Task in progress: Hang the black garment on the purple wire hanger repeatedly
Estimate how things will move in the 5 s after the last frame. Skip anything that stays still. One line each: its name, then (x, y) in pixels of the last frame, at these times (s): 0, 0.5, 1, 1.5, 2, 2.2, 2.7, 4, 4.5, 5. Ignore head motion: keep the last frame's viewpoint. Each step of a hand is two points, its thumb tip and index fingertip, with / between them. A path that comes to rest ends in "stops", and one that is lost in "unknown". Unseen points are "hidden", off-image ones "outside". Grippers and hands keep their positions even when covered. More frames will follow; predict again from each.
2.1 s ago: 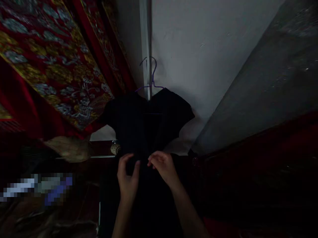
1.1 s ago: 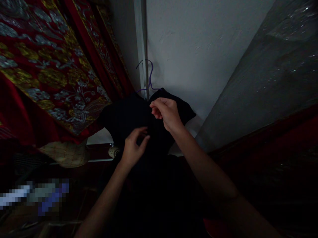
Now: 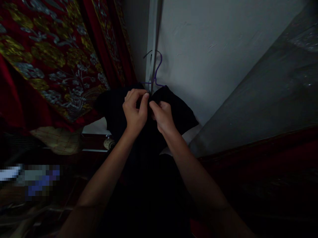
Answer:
black garment: (145, 142) (140, 139) (144, 158) (145, 161) (145, 151) (144, 152) (159, 144) (159, 140) (155, 145) (151, 143)
right hand: (147, 105)/(150, 111) (148, 138)/(150, 142) (153, 149)/(151, 153) (146, 142)/(145, 142) (152, 114)/(149, 108) (160, 114)/(158, 116) (181, 112)/(184, 116) (204, 99)/(209, 103) unknown

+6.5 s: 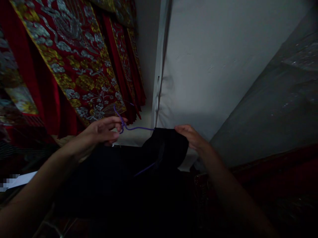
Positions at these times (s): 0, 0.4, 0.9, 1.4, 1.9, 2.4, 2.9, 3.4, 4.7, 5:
black garment: (149, 169) (147, 145) (153, 157) (142, 152) (146, 152) (143, 153) (145, 154) (153, 155) stops
purple wire hanger: hidden (157, 82) (156, 101) stops
right hand: (172, 129)/(174, 138) (200, 89)/(197, 99) (197, 121)/(201, 120) (154, 158)/(151, 163) (156, 162)/(156, 164) (156, 163)/(157, 167) (150, 167)/(148, 170) (148, 169)/(145, 175) (152, 167)/(151, 172) (154, 163)/(151, 168)

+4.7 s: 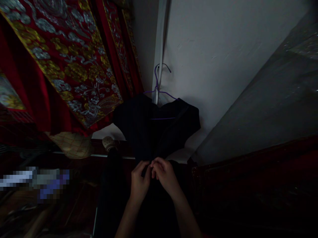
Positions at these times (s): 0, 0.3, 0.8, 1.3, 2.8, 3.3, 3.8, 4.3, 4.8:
black garment: (153, 149) (153, 148) (150, 145) (154, 145) (150, 142) (149, 161) (156, 171) (156, 170) (141, 154)
left hand: (150, 165)/(153, 165) (151, 166)/(154, 167) (159, 163)/(158, 166) (157, 105)/(159, 106) (110, 136)/(111, 140) (124, 147)/(126, 145) (159, 162)/(162, 157) (150, 153)/(145, 164) (128, 141)/(129, 143)
right hand: (152, 161)/(151, 166) (154, 157)/(151, 162) (160, 100)/(157, 105) (162, 105)/(161, 110) (151, 153)/(154, 157) (156, 165)/(158, 170) (171, 153)/(154, 151) (162, 144)/(157, 141) (160, 112)/(158, 111)

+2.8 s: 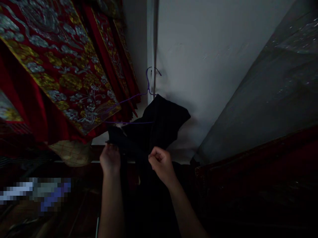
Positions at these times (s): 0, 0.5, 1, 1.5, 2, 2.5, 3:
black garment: (148, 144) (148, 164) (154, 174) (154, 173) (140, 157) (147, 157) (150, 148)
left hand: (108, 141)/(110, 145) (121, 152)/(124, 149) (157, 164)/(160, 159) (148, 156)/(144, 168) (125, 145)/(127, 147) (129, 149)/(128, 152) (117, 134)/(119, 136)
right hand: (149, 156)/(152, 159) (155, 168)/(158, 173) (169, 155)/(152, 153) (158, 146)/(154, 143) (157, 114)/(155, 113) (161, 115)/(158, 108) (161, 118)/(163, 121)

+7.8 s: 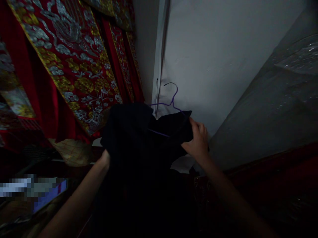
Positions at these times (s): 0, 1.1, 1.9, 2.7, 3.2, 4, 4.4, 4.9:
black garment: (144, 153) (145, 153) (139, 158) (152, 156) (146, 153) (150, 150) (149, 148) (151, 160)
purple wire hanger: (170, 107) (160, 101) stops
right hand: (181, 137)/(187, 115) (174, 158)/(172, 153) (159, 162)/(159, 167) (158, 172)/(155, 180) (162, 117)/(162, 121) (158, 128)/(156, 133) (151, 156)/(150, 163) (162, 163)/(160, 170)

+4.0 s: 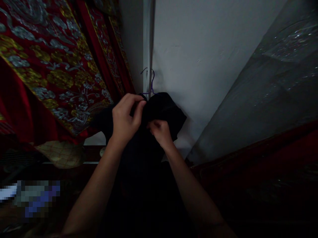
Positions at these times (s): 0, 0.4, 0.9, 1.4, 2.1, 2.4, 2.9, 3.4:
black garment: (142, 147) (141, 144) (144, 157) (144, 174) (140, 169) (149, 162) (149, 164) (148, 151)
left hand: (142, 102)/(143, 103) (93, 128)/(96, 128) (116, 150)/(119, 150) (138, 151)/(140, 149) (134, 159)/(135, 160) (128, 161)/(129, 159) (118, 162)/(118, 158) (113, 115)/(118, 114)
right hand: (150, 124)/(148, 129) (143, 153)/(142, 159) (155, 159)/(154, 165) (153, 157)/(146, 155) (145, 138)/(144, 143) (159, 110)/(156, 109) (165, 122)/(165, 123) (166, 123)/(167, 128)

